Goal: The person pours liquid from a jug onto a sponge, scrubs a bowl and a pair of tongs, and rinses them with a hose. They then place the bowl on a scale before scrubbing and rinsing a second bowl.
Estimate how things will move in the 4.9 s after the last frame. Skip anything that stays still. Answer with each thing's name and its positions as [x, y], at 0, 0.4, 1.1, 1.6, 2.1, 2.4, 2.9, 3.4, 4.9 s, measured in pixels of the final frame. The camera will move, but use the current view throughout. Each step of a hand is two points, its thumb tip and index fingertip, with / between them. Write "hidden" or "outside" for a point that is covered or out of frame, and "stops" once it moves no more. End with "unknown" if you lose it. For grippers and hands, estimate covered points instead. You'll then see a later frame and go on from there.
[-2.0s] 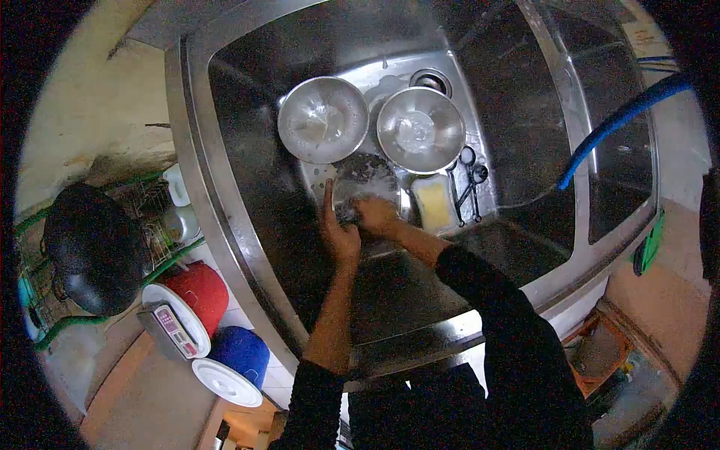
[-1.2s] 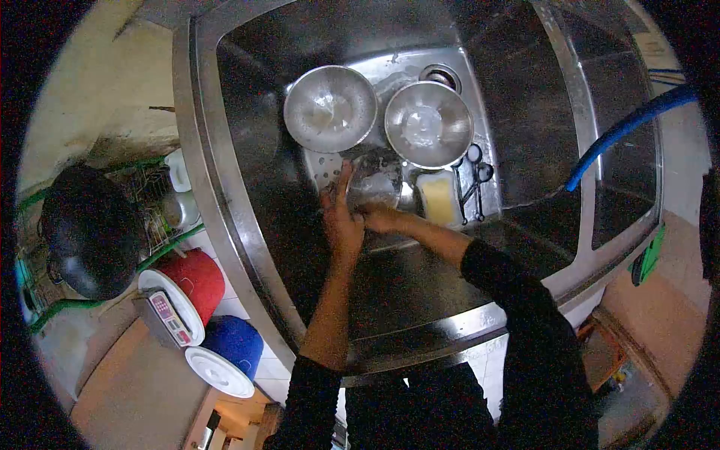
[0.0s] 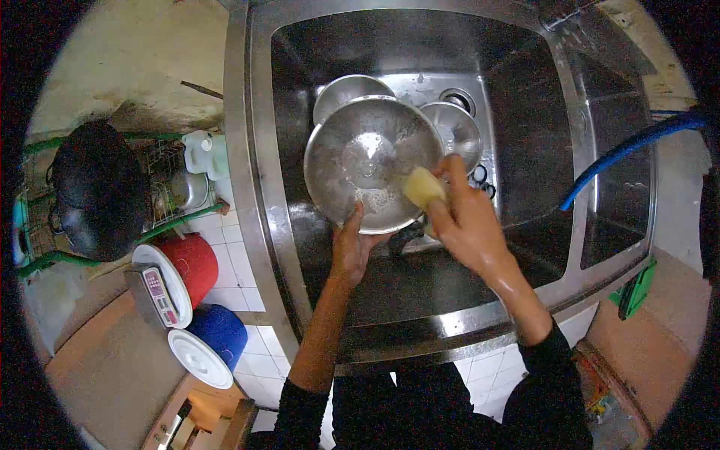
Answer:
stainless steel bowl: [372, 163] [379, 178] [403, 201] [391, 210] [372, 183] [367, 171] [375, 198] [382, 202] [386, 191]
yellow sponge: [423, 188] [385, 183] [371, 228] [401, 217] [444, 206] [449, 212] stops
dark scouring pad: [405, 238] [405, 238] [405, 238] [405, 238] [405, 238] [396, 234] [401, 203] [364, 197] [367, 185]
left hand: [357, 202]/[360, 193] [339, 201]/[332, 192] [358, 183]/[357, 170] [366, 193]/[364, 169] [359, 238]/[379, 184] [349, 229]/[364, 184] [364, 214]/[342, 194] [355, 214]/[333, 192] [364, 211]/[345, 180]
right hand: [431, 206]/[444, 170] [389, 195]/[386, 162] [378, 245]/[362, 218] [411, 229]/[394, 213] [439, 224]/[440, 203] [396, 244]/[380, 237] [396, 218]/[396, 198] [378, 212]/[366, 198] [383, 192]/[377, 178]

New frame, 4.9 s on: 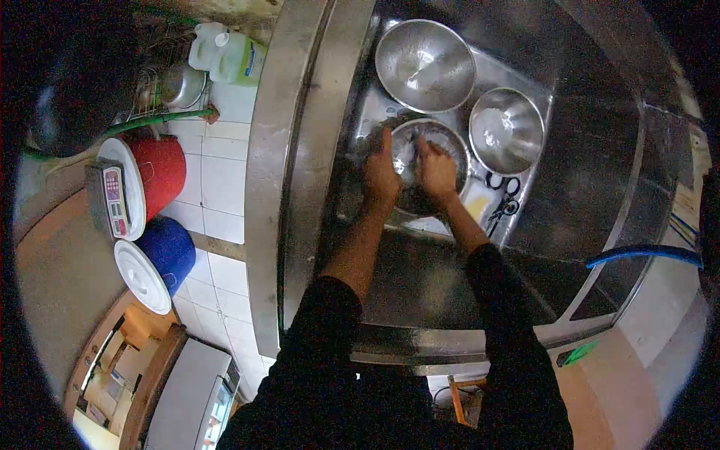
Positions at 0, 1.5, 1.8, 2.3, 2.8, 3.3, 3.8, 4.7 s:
stainless steel bowl: [425, 164] [430, 169] [431, 170] [432, 170] [421, 181] [509, 199] [507, 181] [501, 233]
dark scouring pad: [421, 152] [406, 174] [416, 182] [409, 187] [399, 220] stops
blue hose: [644, 251] [644, 251] [644, 251] [644, 251] [644, 251] [682, 199] [681, 171] [695, 201]
left hand: [390, 175]/[383, 132] [393, 177]/[386, 135] [395, 176]/[385, 135] [401, 171]/[387, 133] [386, 177]/[399, 127] [493, 190]/[473, 153] [474, 153]/[464, 99] [516, 186]/[496, 134]
right hand: [419, 164]/[417, 145] [403, 183]/[398, 166] [428, 176]/[434, 158] [409, 190]/[416, 180] [537, 235]/[534, 242] [604, 194]/[574, 191] [596, 125]/[572, 132] [592, 174]/[550, 163]

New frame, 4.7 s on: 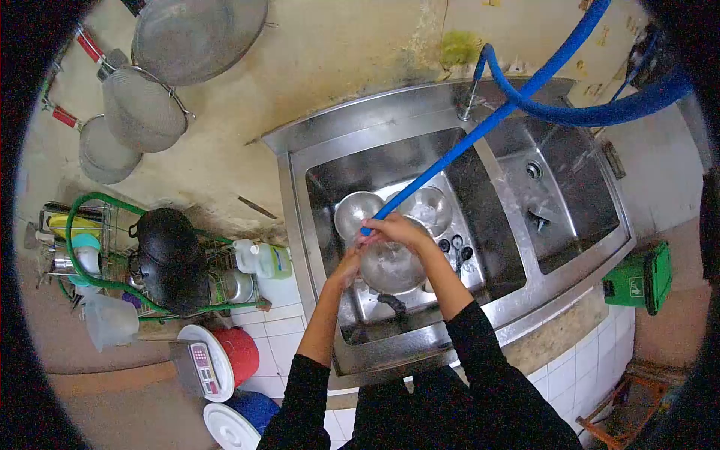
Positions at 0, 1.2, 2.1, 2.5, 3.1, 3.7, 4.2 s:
stainless steel bowl: [393, 262] [390, 248] [348, 261] [344, 264] [383, 256] [385, 266] [391, 284]
blue hose: [472, 137] [479, 129] [468, 133] [465, 134] [469, 143] [484, 143] [488, 151]
left hand: [370, 243]/[367, 233] [375, 225]/[371, 207] [318, 257]/[325, 227] [321, 249]/[322, 229] [355, 271]/[383, 251] [383, 283]/[406, 271] [396, 298]/[418, 289]
right hand: [365, 223]/[364, 230] [376, 213]/[368, 222] [378, 187]/[373, 194] [377, 181]/[371, 194] [380, 211]/[375, 227] [411, 225]/[407, 235] [412, 220]/[409, 236]

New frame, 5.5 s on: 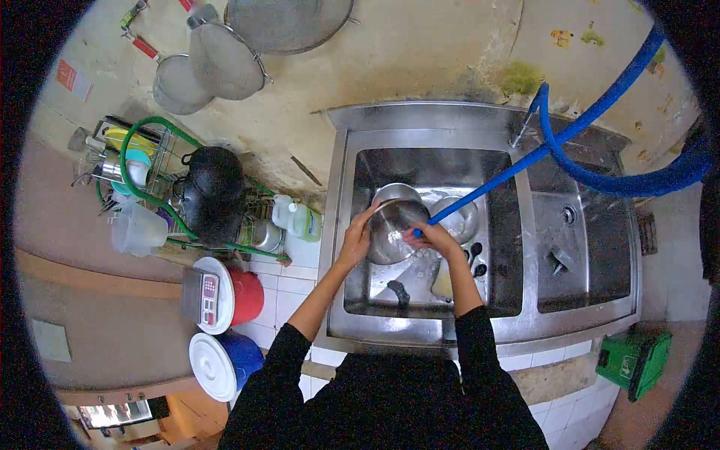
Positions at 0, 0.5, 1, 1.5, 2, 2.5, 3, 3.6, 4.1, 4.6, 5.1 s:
stainless steel bowl: [396, 231] [384, 210] [325, 246] [269, 294] [312, 288] [385, 256] [387, 232] [418, 228] [418, 246] [413, 258] [405, 243]
blue hose: [512, 171] [496, 177] [481, 168] [443, 208] [472, 180] [513, 156] [510, 160] [504, 161] [519, 165] [510, 166] [517, 161]
left hand: [375, 227]/[378, 205] [360, 220]/[358, 207] [385, 241]/[396, 223] [407, 242]/[405, 227] [395, 246]/[401, 230] [380, 241]/[382, 230] [373, 233]/[382, 211] [403, 250]/[424, 243] [405, 272]/[426, 269] [391, 224]/[398, 207] [374, 231]/[389, 210]
right hand: [413, 222]/[406, 234] [396, 218]/[386, 227] [408, 200]/[396, 209] [399, 227]/[398, 230] [409, 206]/[399, 209] [428, 197]/[425, 207] [425, 198]/[415, 207] [416, 210]/[416, 219] [438, 203]/[431, 211] [414, 206]/[410, 215] [437, 206]/[437, 212]

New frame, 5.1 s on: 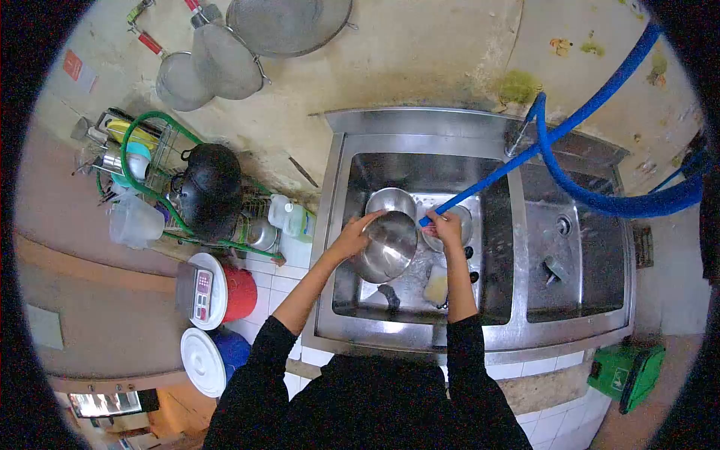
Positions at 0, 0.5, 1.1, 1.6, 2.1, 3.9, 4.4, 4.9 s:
stainless steel bowl: [385, 246] [374, 222] [214, 250] [188, 297] [179, 293] [176, 293] [176, 293] [184, 293]
blue hose: [506, 169] [512, 182] [546, 194] stops
left hand: [364, 234]/[380, 214] [352, 240]/[366, 225] [230, 272]/[221, 265] [196, 308]/[198, 314] [187, 298]/[187, 300] [260, 294]/[266, 291] unknown
right hand: [428, 211]/[428, 218] [447, 225]/[446, 233] [506, 233]/[519, 236] [378, 244]/[390, 238] [371, 255]/[379, 244] [368, 248]/[370, 243] unknown

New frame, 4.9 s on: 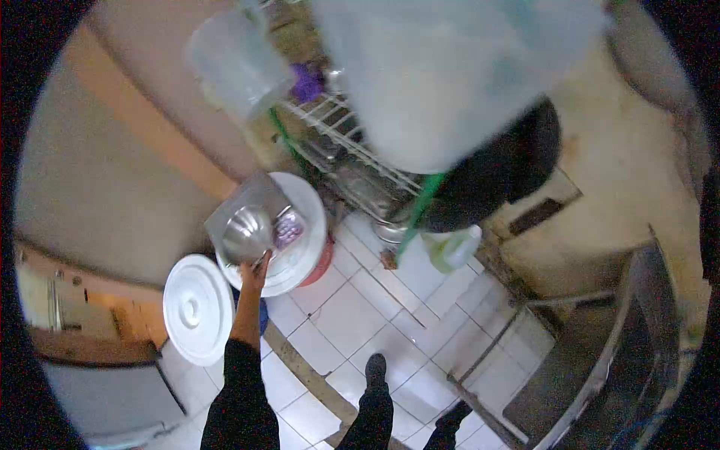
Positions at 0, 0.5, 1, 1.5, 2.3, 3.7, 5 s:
stainless steel bowl: [248, 234] [504, 370] [619, 403] [609, 420] [603, 403] hidden [235, 225]
left hand: [255, 263]/[262, 256] [480, 419]/[483, 389] [608, 416]/[605, 400] [610, 409]/[614, 388] [600, 401]/[610, 388] unknown
right hand: [578, 441]/[579, 442] [593, 435]/[589, 433] [615, 430]/[615, 427] [634, 401]/[623, 409] [647, 397]/[631, 400] [616, 404]/[609, 407] outside

